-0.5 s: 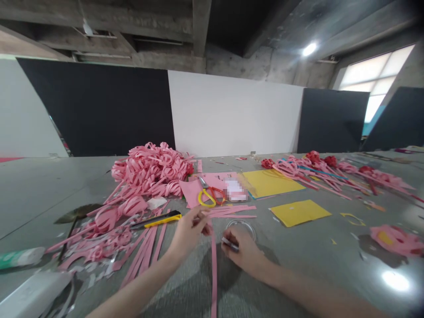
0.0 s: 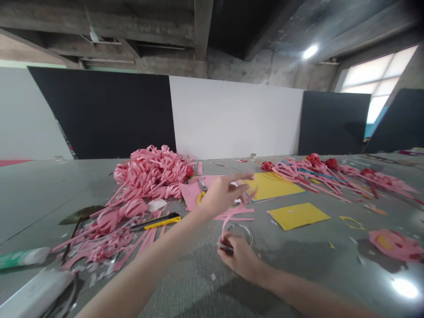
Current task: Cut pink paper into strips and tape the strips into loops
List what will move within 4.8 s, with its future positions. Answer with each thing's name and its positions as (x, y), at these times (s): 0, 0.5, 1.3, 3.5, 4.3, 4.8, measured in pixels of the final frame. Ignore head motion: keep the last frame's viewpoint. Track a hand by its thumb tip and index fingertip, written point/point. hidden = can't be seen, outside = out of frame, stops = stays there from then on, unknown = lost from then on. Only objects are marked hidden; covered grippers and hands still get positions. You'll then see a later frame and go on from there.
pink paper strip: hidden hidden hidden (205, 274) (226, 288) (225, 290)
clear tape roll: (238, 235) (238, 235) (238, 235) (249, 233) stops
small metal cutter: (226, 248) (225, 249) (225, 249) (235, 239) hidden hidden
left hand: (248, 187)/(254, 177) (218, 202)/(224, 189) (198, 211)/(197, 209) (199, 256)/(210, 243) (219, 273)/(225, 263) (218, 275)/(227, 263)
right hand: (223, 250)/(221, 249) (223, 252)/(220, 250) (223, 252)/(220, 250) (229, 236)/(224, 235) (226, 234)/(216, 233) (227, 239)/(220, 221)

